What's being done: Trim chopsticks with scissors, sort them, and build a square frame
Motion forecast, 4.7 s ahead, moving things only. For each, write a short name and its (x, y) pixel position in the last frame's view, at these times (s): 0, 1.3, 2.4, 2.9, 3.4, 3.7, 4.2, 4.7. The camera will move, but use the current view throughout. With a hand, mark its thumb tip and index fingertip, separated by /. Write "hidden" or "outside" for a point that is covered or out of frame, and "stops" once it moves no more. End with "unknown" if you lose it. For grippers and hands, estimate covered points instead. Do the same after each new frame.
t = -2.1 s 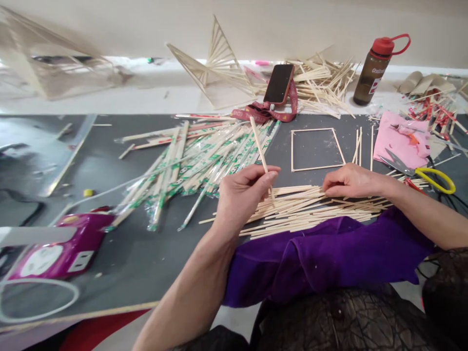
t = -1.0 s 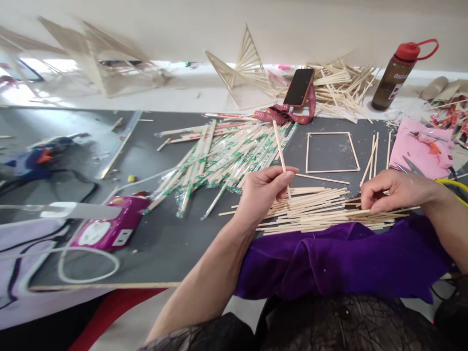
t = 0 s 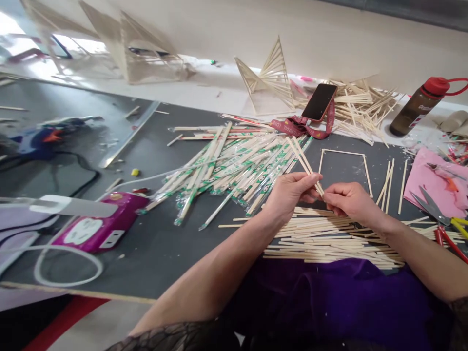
bare wooden chopstick: (303, 166) (308, 176) (311, 171) (278, 158) (286, 161) (287, 161) (274, 157) (265, 151)
bare wooden chopstick: (309, 168) (311, 174) (314, 171) (314, 194) hidden hidden hidden hidden
left hand: (324, 175)/(321, 180) (325, 183)/(324, 187) (331, 189)/(329, 193) (296, 158)/(295, 166) (303, 165)/(302, 170) (303, 165)/(302, 171) (290, 153)/(290, 160) (280, 149)/(279, 155)
right hand: (321, 196)/(326, 208) (325, 210)/(316, 211) (326, 205)/(331, 207) (341, 205)/(341, 208) (340, 201)/(339, 204) (351, 217)/(352, 220) (352, 218)/(357, 222) (346, 210)/(356, 217)

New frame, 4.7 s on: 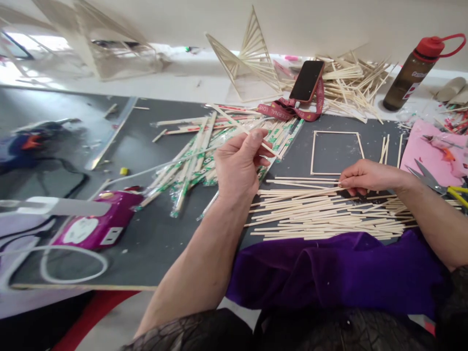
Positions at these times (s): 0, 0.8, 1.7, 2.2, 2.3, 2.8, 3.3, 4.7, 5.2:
bare wooden chopstick: (249, 132) (253, 135) (259, 137) stops
left hand: (264, 128)/(265, 136) (269, 129)/(268, 138) (274, 134)/(276, 142) (278, 137)/(279, 146) (276, 136)/(277, 145) (273, 136)/(275, 143) (276, 136)/(276, 143) (273, 135)/(275, 144) (270, 133)/(273, 141)
right hand: (340, 188)/(351, 194) (349, 192)/(346, 194) (342, 182)/(342, 187) (350, 195)/(350, 200) (351, 196)/(352, 201) (350, 186)/(349, 190) (341, 196)/(343, 200) (345, 201)/(346, 205) (341, 204)/(342, 207)

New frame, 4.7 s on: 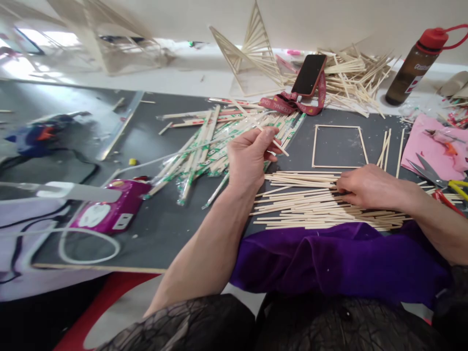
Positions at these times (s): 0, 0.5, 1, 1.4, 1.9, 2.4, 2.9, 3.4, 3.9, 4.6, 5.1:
bare wooden chopstick: (261, 130) (260, 130) (258, 128) (257, 127) (258, 127) (257, 130) (260, 128) (302, 149) (297, 151) (306, 159) (284, 135)
bare wooden chopstick: hidden hidden hidden hidden hidden hidden (314, 145) (308, 149) (301, 151) (309, 158) (315, 154)
left hand: (275, 126)/(276, 135) (272, 123)/(275, 132) (269, 123)/(273, 132) (267, 122)/(271, 129) (268, 122)/(271, 131) (268, 122)/(271, 131) (280, 128)/(281, 134) (320, 153)/(319, 157) (314, 154)/(312, 160) (321, 163)/(321, 172) (302, 141)/(303, 147)
right hand: (345, 193)/(346, 197) (342, 196)/(342, 199) (343, 192)/(345, 197) (340, 184)/(341, 189) (334, 192)/(334, 196) (336, 190)/(337, 195) (333, 173)/(337, 174) (324, 176)/(329, 177) (326, 176)/(321, 173) (321, 189)/(319, 187) (336, 174)/(328, 170)

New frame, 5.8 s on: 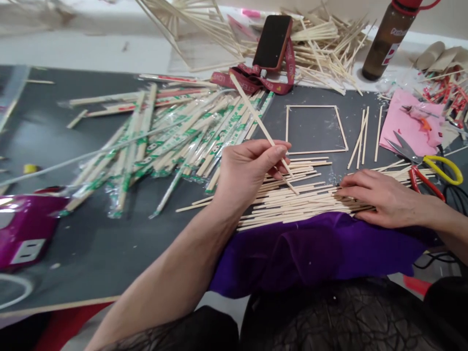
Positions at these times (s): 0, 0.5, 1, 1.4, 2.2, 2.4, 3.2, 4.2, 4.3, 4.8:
bare wooden chopstick: (264, 133) (268, 135) (239, 124) (232, 124) (244, 126) (244, 126) (237, 123) (240, 125) (241, 126) (244, 127)
pile of unwrapped chopsticks: (314, 195) (317, 196) (304, 190) (302, 189) (305, 189) (304, 187) (300, 187) (300, 189) (302, 188) (298, 189)
left hand: (284, 149)/(289, 151) (287, 150)/(291, 153) (263, 131)/(267, 140) (261, 126)/(261, 132) (266, 129)/(265, 135) (264, 128)/(264, 136) (260, 128)/(258, 130) (259, 127)/(262, 134) (262, 128)/(263, 134) (266, 130)/(264, 133)
right hand: (357, 210)/(337, 201) (345, 203)/(335, 190) (340, 182)/(334, 179) (339, 173)/(334, 176) (344, 184)/(342, 180) (339, 176)/(342, 177) (337, 172)/(334, 178) (354, 199)/(356, 204) (353, 200)/(355, 203) (358, 189)/(345, 186)

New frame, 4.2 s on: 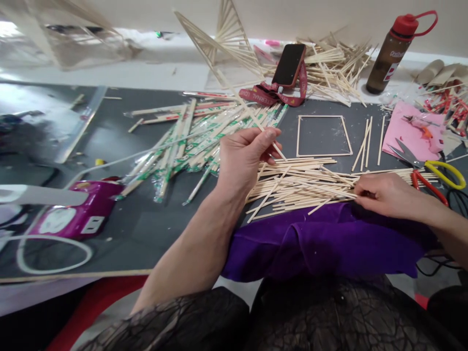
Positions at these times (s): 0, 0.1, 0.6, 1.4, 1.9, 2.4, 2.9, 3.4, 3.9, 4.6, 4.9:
bare wooden chopstick: (261, 128) (262, 129) (265, 129) (280, 128) (271, 133) (262, 134) (259, 132) (245, 122) (261, 132) (266, 134) (276, 138)
bare wooden chopstick: hidden hidden (352, 184) (337, 148) (280, 137) (266, 130) (264, 126) hidden hidden hidden hidden
left hand: (276, 130)/(278, 136) (278, 130)/(279, 136) (281, 132)/(279, 135) (302, 144)/(300, 146) (294, 143)/(293, 149) (279, 135)/(284, 147) (279, 132)/(281, 143) (264, 118)/(266, 130) (277, 129)/(277, 136) (287, 140)/(288, 146) (289, 144)/(293, 147)
right hand: (357, 196)/(359, 201) (356, 197)/(358, 201) (360, 186)/(349, 184) (346, 173)/(351, 178) (287, 152)/(296, 156) (289, 167)/(281, 167) (295, 153)/(287, 150) (323, 178)/(320, 179) (343, 181)/(343, 186) (330, 160)/(336, 169) (328, 158)/(331, 163)

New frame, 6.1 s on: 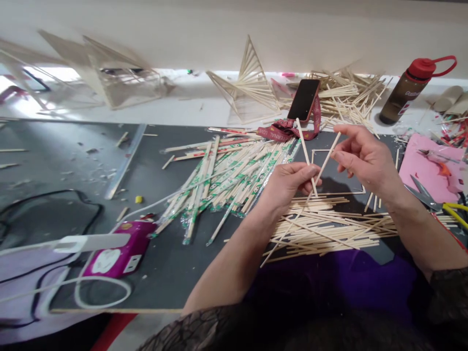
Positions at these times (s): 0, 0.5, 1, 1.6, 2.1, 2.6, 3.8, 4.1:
bare wooden chopstick: (307, 158) (299, 158) (290, 155) (302, 165) (303, 168) (307, 164) (299, 166) (301, 167)
bare wooden chopstick: (324, 166) (307, 231) (307, 240) (311, 167) (309, 170) (323, 175) (303, 166) (305, 166)
left hand: (323, 170)/(322, 179) (314, 164)/(313, 168) (304, 160)/(306, 165) (316, 168)/(313, 179) (318, 170)/(314, 181) (312, 174)/(314, 184) (316, 171)/(315, 179) (317, 172)/(315, 181)
right hand: (332, 155)/(329, 135) (326, 193)/(323, 199) (318, 211)/(316, 217) (311, 180)/(317, 172) (312, 186)/(317, 180) (341, 172)/(336, 177) (318, 197)/(319, 189) (319, 199)/(320, 191)

